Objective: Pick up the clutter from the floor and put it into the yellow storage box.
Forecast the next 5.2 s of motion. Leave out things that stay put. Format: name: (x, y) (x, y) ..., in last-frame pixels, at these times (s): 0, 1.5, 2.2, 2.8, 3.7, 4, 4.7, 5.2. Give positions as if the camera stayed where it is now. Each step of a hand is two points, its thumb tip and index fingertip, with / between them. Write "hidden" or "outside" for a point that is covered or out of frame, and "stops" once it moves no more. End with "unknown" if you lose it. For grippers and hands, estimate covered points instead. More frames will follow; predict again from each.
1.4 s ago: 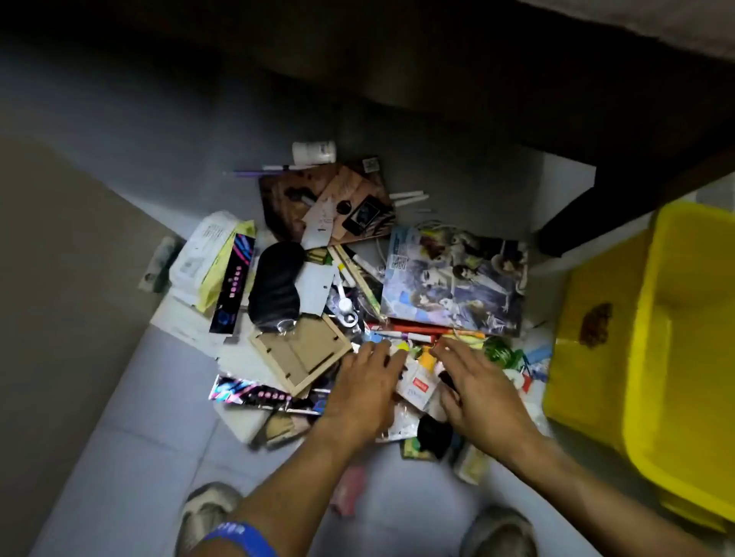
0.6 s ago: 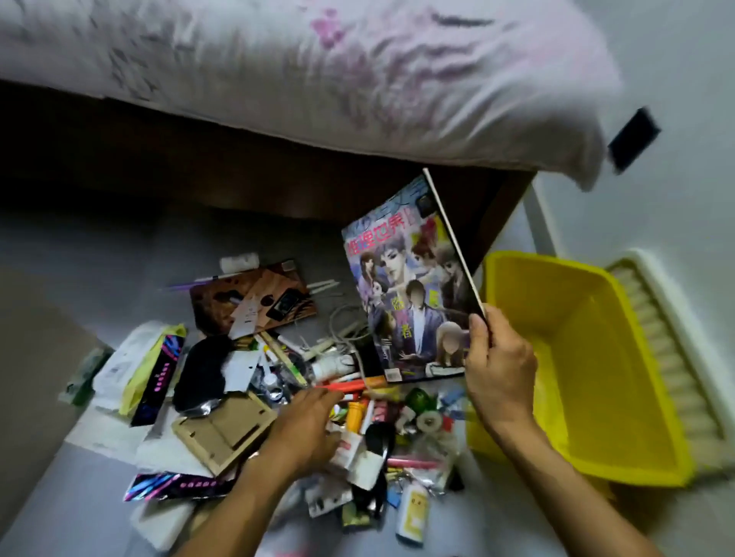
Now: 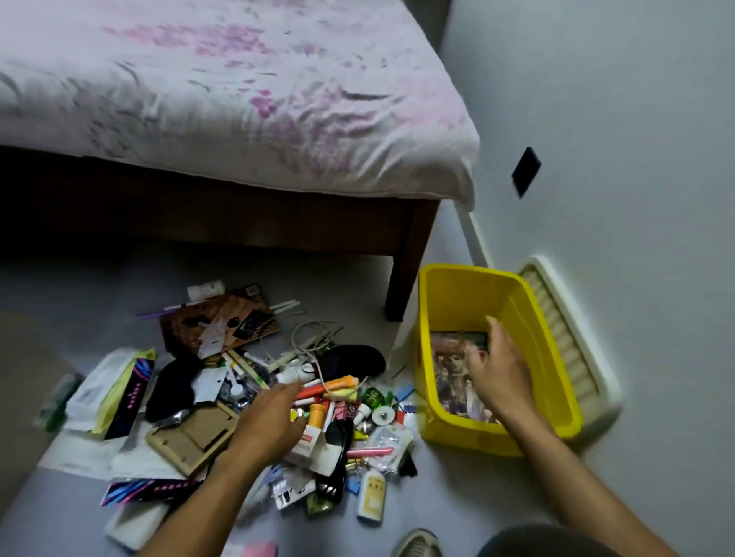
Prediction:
brown magazine: (218, 322) (261, 334) (455, 331) (460, 372) (460, 372) hidden hidden hidden
eye mask in clear wrapper: (172, 388) (172, 388) (172, 388) (178, 408) (202, 420) (236, 445) (183, 447) (410, 354)
black eye mask: (350, 362) (350, 362) (350, 362) (350, 362) (246, 429) (261, 427) (249, 415) (472, 331)
black holographic packet: (130, 397) (130, 397) (130, 397) (155, 406) hidden hidden hidden (450, 332)
black holographic packet: (149, 492) (149, 492) (149, 492) (149, 492) (149, 492) (154, 497) (143, 448) (461, 292)
left hand: (306, 413)/(307, 376) (249, 329)/(261, 314) (254, 423)/(258, 405) (177, 417)/(172, 400) (209, 422)/(216, 413) (159, 487)/(159, 496) (168, 466)/(160, 440) (374, 359)/(396, 360)
right hand: (470, 346)/(492, 315) (300, 341)/(294, 326) (447, 359)/(455, 325) (328, 384)/(329, 359) (241, 427)/(238, 419) (251, 435)/(261, 399) (241, 422)/(234, 410) (440, 352)/(446, 344)

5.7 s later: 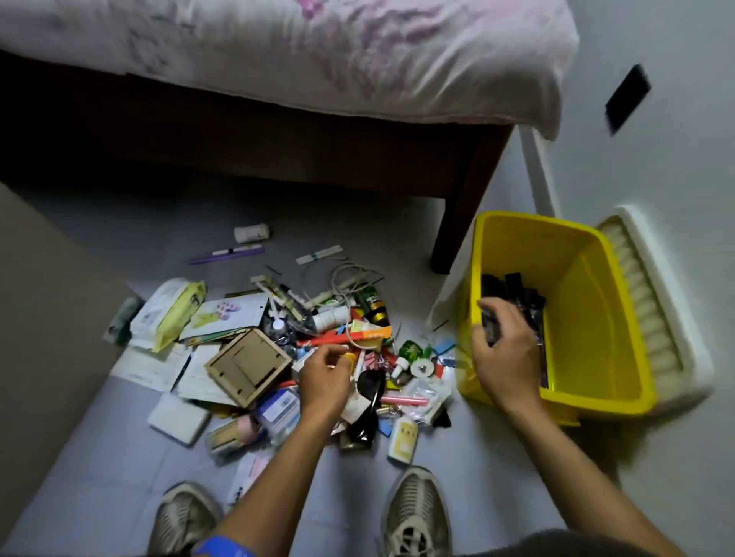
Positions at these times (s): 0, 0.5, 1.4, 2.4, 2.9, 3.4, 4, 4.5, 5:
wooden photo frame: (248, 366) (250, 362) (272, 357) (552, 328) (567, 337) (509, 351) stops
white stapler box: (321, 378) (317, 379) (347, 330) hidden hidden (550, 345) stops
printed paper card: hidden hidden hidden (490, 302) (398, 273) (398, 273) (392, 282) (406, 296) (422, 274)
green bottle with yellow cap: (372, 304) (372, 304) (372, 304) (372, 304) (372, 304) (372, 304) (372, 304) (379, 338) (358, 315)
left hand: (340, 364)/(347, 357) (272, 386)/(226, 360) (276, 366)/(272, 360) (537, 329)/(532, 315) (488, 318)/(485, 311) (371, 317)/(377, 309) (361, 312)/(372, 293) (357, 315)/(370, 294) (374, 305)/(360, 295)
right hand: (464, 333)/(465, 313) (309, 404)/(321, 359) (329, 344)/(341, 323) (566, 333)/(606, 310) (597, 328)/(652, 323) (418, 311)/(422, 288) (390, 307)/(402, 298) (389, 309)/(418, 296) (439, 287)/(440, 278)

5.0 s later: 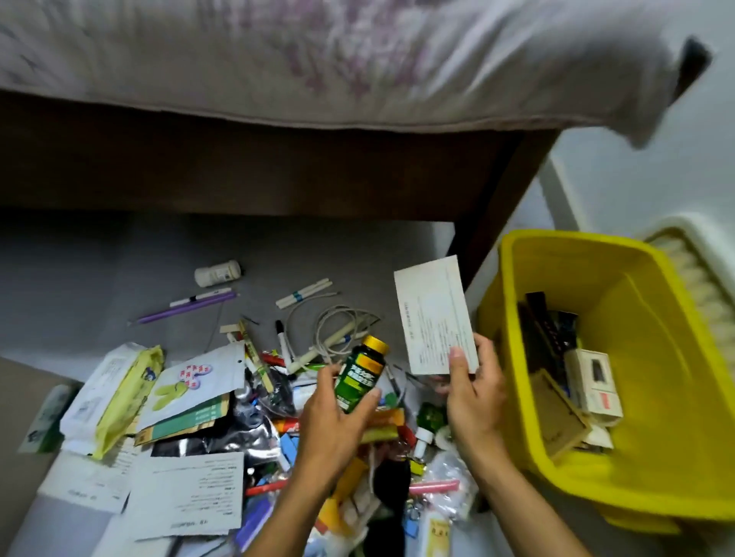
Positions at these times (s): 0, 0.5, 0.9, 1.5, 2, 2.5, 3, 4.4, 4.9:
printed paper card: (435, 316) (623, 381) (571, 361) stops
green bottle with yellow cap: (359, 374) (496, 418) (611, 454) stops
coiled white cable: (342, 328) (342, 328) (342, 328) (327, 335) (389, 301) (670, 253) (549, 344) stops
white marker with teal band: (302, 291) (302, 291) (302, 291) (302, 291) (302, 291) (302, 291) (302, 291) (277, 259) (283, 316)
white marker with teal band: (305, 295) (305, 295) (305, 295) (305, 295) (305, 295) (305, 295) (305, 295) (305, 295) (279, 320)
left hand: (386, 387)/(365, 373) (532, 403)/(492, 379) (342, 379)/(335, 360) (287, 390)/(292, 371) (404, 370)/(336, 246) (621, 322)/(631, 323) (408, 421)/(403, 403) (178, 325)/(181, 309) (206, 315)/(203, 302)
right hand: (473, 354)/(471, 342) (626, 436)/(616, 407) (379, 397)/(369, 377) (324, 350)/(336, 357) (441, 269)/(434, 310) outside (508, 417)/(500, 397) (282, 281)/(269, 255) (291, 322)/(277, 303)

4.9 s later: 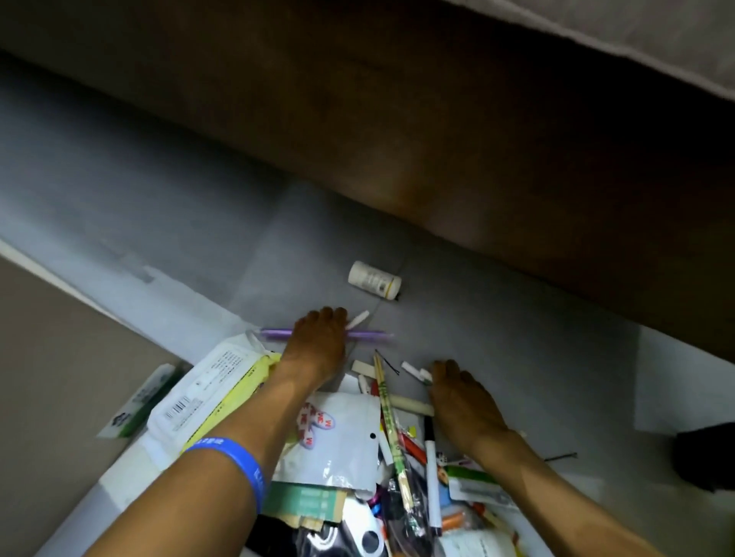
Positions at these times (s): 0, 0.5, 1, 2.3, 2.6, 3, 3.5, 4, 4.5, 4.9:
purple pen: (325, 334) (351, 288) (369, 286) (285, 488) outside outside hidden hidden hidden hidden
white marker with black band: (354, 322) (389, 285) hidden (298, 473) outside hidden hidden hidden hidden hidden
small white pill bottle: (374, 280) (384, 293) (400, 299) (318, 439) (380, 523) outside hidden hidden hidden hidden
white marker with teal band: (426, 374) (435, 379) (436, 377) hidden (564, 540) hidden hidden hidden hidden hidden
white marker with teal band: (413, 372) (417, 380) (417, 379) (403, 417) (595, 523) hidden hidden hidden hidden hidden
white pouch of hair clips: (327, 439) (327, 439) (327, 439) (359, 454) (465, 483) outside outside outside hidden hidden
chopsticks in green wrapper: (392, 431) (392, 431) (392, 431) (415, 489) outside hidden outside hidden hidden hidden
white bottle with yellow-striped label: (476, 552) (476, 552) (476, 552) (476, 552) (476, 552) (476, 552) (476, 552) (476, 552) (476, 552) outside
left hand: (342, 337)/(342, 316) (369, 300)/(385, 259) (389, 304)/(398, 269) (351, 492)/(328, 465) outside unknown
right hand: (442, 398)/(431, 361) (427, 393)/(425, 382) (426, 385)/(425, 380) (386, 490)/(388, 485) outside unknown

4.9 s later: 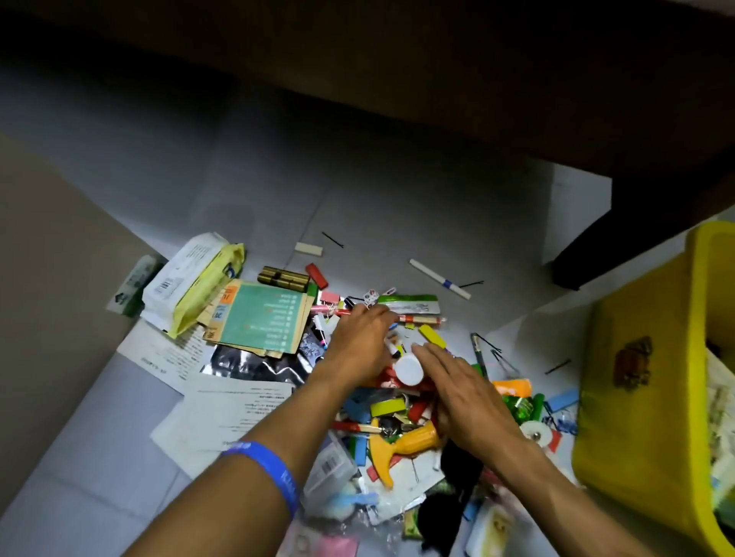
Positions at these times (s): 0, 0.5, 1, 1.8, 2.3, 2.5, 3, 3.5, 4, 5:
long orange stick packet: (442, 385) (459, 343) (454, 329) (437, 301) (400, 352) (398, 377) (407, 374) (478, 381) outside (711, 388)
white bottle with yellow-striped label: (408, 369) (416, 358) (449, 324) hidden hidden hidden hidden (458, 409) outside hidden
white marker with black cap: (365, 319) (357, 320) (350, 322) (336, 278) (328, 366) (325, 398) (304, 436) (438, 393) (634, 329) hidden
chopsticks in red wrapper: (408, 318) (393, 326) (391, 322) (357, 241) (359, 371) (336, 386) (340, 429) (346, 480) (731, 306) hidden
chopsticks in red wrapper: (358, 427) (358, 427) (358, 427) (358, 427) (345, 459) (340, 471) (326, 504) (493, 493) outside hidden
white marker with blue band: (440, 279) (440, 279) (440, 279) (406, 308) hidden hidden hidden (432, 386) outside hidden
white marker with red band: hidden hidden (398, 371) (398, 371) (374, 379) (374, 378) (376, 377) (420, 375) outside hidden
black sunglasses: (450, 494) (450, 494) (450, 494) (450, 494) (450, 494) (450, 494) (450, 494) (450, 494) (455, 483) (463, 464)
clear plastic case with white label: (523, 481) (523, 481) hidden hidden hidden hidden hidden hidden hidden (496, 443)
left hand: (389, 343)/(394, 323) (384, 350)/(386, 325) (372, 331)/(374, 327) (350, 271)/(348, 287) (377, 391)/(364, 401) (343, 405)/(345, 413) (306, 466)/(300, 461) (343, 491)/(322, 478) outside (488, 491)/(472, 438)
right hand: (437, 404)/(418, 348) (462, 356)/(447, 338) (435, 342)/(448, 336) (421, 314)/(432, 304) (385, 378)/(395, 362) (383, 398)/(389, 380) (387, 404)/(393, 390) (423, 419)/(427, 409) outside (530, 493)/(568, 467)

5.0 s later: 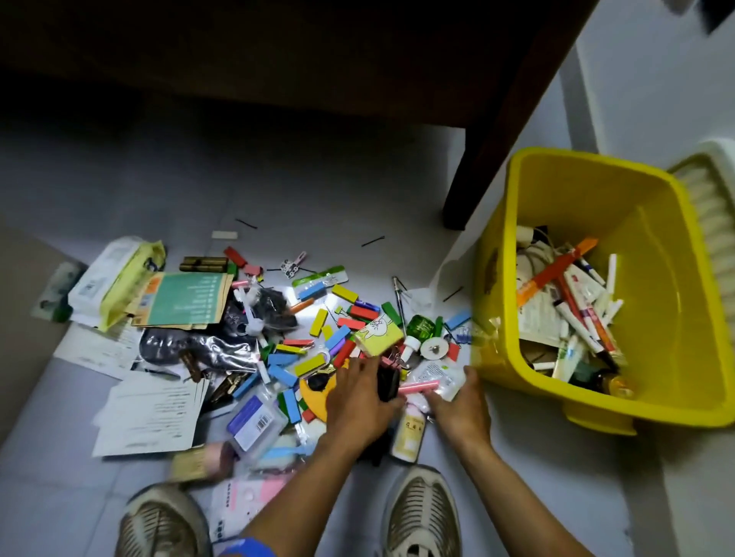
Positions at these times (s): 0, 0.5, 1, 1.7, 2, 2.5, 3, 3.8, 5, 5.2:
black sunglasses: (387, 390) (361, 356) (559, 344) stops
clear plastic case with white label: (436, 381) (434, 369) (570, 256) stops
pink pen: (418, 387) (418, 387) (418, 387) (388, 426) (429, 416) (431, 358) (382, 342) (329, 349) (581, 259) (581, 259)
yellow toy hammer: (318, 396) (318, 396) (318, 396) (318, 396) (318, 396) (318, 396) (318, 396) (334, 366) (566, 289) (566, 289)
clear case with purple label: (255, 425) (255, 425) (255, 425) (255, 425) (255, 425) (255, 425) (255, 425) (270, 419) (528, 245) (528, 245)
white pen with pink print: hidden hidden hidden (364, 366) (362, 368) (358, 371) (355, 373) hidden (569, 351) (569, 351)
clear pen with black tip: hidden hidden (433, 380) (433, 380) (433, 380) (397, 361) (361, 342) hidden (649, 279) hidden
left hand: (393, 396)/(379, 360) (375, 341)/(349, 315) (526, 209)/(464, 212) (346, 387)/(348, 379) (366, 369)/(357, 352) (342, 373)/(347, 366) (332, 417)/(336, 415) (271, 429)/(259, 376) (407, 291)/(405, 286) (378, 324)/(376, 308)
right hand: (429, 392)/(459, 366) (460, 385)/(467, 351) (662, 320)/(689, 290) (399, 439)/(402, 438) (438, 439)/(440, 449) (421, 381)/(432, 387) (346, 372)/(346, 378) (323, 366)/(332, 366) (482, 303)/(470, 285) (419, 338)/(407, 302)

